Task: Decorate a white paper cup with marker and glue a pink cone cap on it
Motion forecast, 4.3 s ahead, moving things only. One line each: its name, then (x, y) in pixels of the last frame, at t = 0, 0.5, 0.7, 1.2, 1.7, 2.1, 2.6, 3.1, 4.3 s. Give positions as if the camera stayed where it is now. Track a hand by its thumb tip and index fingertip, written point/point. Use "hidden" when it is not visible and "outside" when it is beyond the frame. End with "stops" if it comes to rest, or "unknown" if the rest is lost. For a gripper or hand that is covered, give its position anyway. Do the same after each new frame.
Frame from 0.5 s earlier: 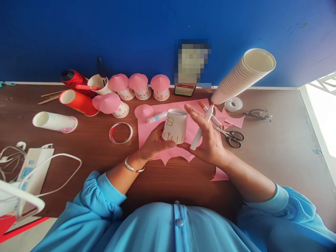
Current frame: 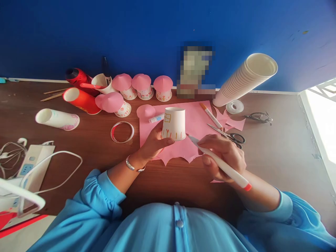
white marker with red end: (219, 162) (208, 162) (207, 162) (206, 161) (207, 161) (207, 161) (208, 161) (208, 161) (204, 126)
left hand: (174, 141)/(176, 124) (176, 143)/(177, 126) (177, 145)/(177, 126) (178, 145)/(177, 127) (179, 145)/(178, 127) (178, 145)/(178, 126) (177, 145)/(178, 126) (176, 144)/(177, 125) (177, 147)/(182, 125)
right hand: (202, 154)/(193, 144) (193, 153)/(188, 152) (193, 151)/(189, 151) (191, 151)/(188, 151) (192, 151)/(189, 150) (192, 149)/(189, 150) (194, 149)/(190, 150) (194, 148)/(190, 151) (185, 138)/(189, 122)

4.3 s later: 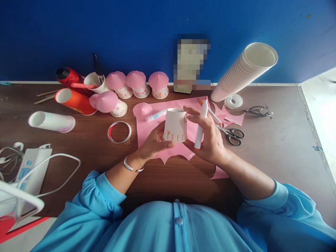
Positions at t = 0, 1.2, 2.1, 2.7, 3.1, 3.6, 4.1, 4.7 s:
white marker with red end: (202, 123) (204, 161) (202, 159) (203, 159) (203, 160) (204, 159) (202, 161) (210, 123)
left hand: (175, 145)/(179, 123) (173, 140)/(176, 126) (176, 143)/(177, 125) (175, 142)/(177, 127) (175, 141)/(176, 126) (175, 142)/(176, 126) (175, 141)/(176, 126) (170, 137)/(174, 121)
right hand: (183, 136)/(186, 120) (189, 150)/(188, 153) (186, 148)/(187, 151) (188, 147)/(188, 151) (188, 146)/(187, 151) (188, 146)/(187, 151) (187, 148)/(185, 152) (180, 141)/(194, 118)

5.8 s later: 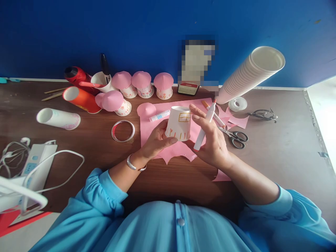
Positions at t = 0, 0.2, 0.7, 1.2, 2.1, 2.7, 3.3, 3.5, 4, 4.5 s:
white marker with red end: (205, 125) (208, 125) (218, 159) (210, 159) (208, 158) (208, 157) (210, 157) (210, 157) (209, 159) (226, 131)
right hand: (186, 137)/(194, 116) (186, 138)/(197, 115) (200, 150)/(195, 143) (195, 150)/(195, 152) (194, 148)/(192, 150) (195, 147)/(193, 151) (196, 146)/(193, 149) (196, 146)/(194, 150) (194, 147)/(193, 153) (202, 136)/(206, 122)

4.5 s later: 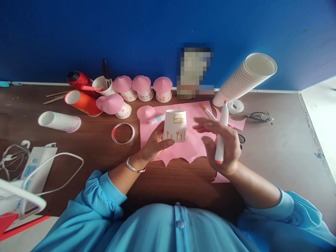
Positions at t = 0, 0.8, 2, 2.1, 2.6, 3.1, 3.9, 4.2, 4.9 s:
white marker with red end: (222, 133) (205, 128) (205, 159) (205, 159) (205, 158) (206, 158) (205, 158) (205, 160) (206, 129)
left hand: (173, 141)/(177, 123) (180, 144)/(182, 125) (179, 142)/(178, 126) (179, 143)/(179, 126) (180, 143)/(178, 126) (179, 143)/(178, 127) (178, 143)/(178, 125) (178, 142)/(178, 125) (174, 144)/(183, 128)
right hand: (200, 138)/(203, 124) (184, 141)/(190, 120) (190, 148)/(189, 150) (190, 148)/(189, 150) (191, 147)/(190, 150) (190, 147)/(189, 151) (191, 146)/(190, 151) (190, 147)/(190, 152) (180, 146)/(190, 122)

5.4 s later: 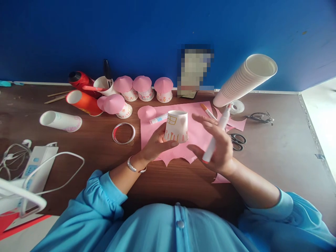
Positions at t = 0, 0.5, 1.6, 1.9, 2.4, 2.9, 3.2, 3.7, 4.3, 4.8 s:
white marker with red end: (217, 134) (209, 156) (207, 155) (207, 157) (208, 156) (207, 157) (206, 158) (209, 160) (212, 155) (205, 161)
right hand: (189, 145)/(200, 123) (193, 150)/(191, 148) (193, 148)/(192, 149) (192, 149)/(191, 149) (192, 148)/(192, 149) (193, 149)/(192, 150) (192, 149)/(190, 151) (195, 151)/(193, 153) (202, 160)/(191, 143) (194, 153)/(188, 152)

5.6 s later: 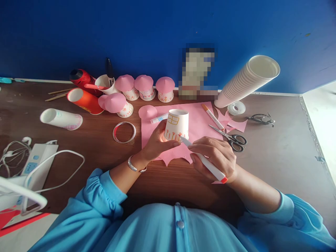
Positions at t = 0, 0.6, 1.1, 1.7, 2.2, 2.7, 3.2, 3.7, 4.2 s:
white paper cup with drawn windows and flowers: (177, 125) (177, 125) (176, 124) (179, 128) (181, 128) (173, 121) stops
white marker with red end: (204, 160) (204, 159) (219, 137) (213, 123) (209, 125) (219, 127) (212, 123) (206, 122) (207, 121)
left hand: (180, 144)/(177, 123) (180, 143)/(177, 123) (177, 140)/(177, 122) (175, 141)/(183, 129) (182, 149)/(181, 122) (174, 136)/(175, 119) (168, 135)/(179, 122) (171, 136)/(176, 122) (174, 138)/(176, 120)
right hand: (193, 151)/(187, 150) (194, 150)/(188, 149) (199, 144)/(200, 136) (185, 141)/(197, 124) (187, 139)/(192, 126) (192, 138)/(202, 124) (191, 135)/(198, 118) (193, 132)/(192, 121) (195, 131)/(193, 120)

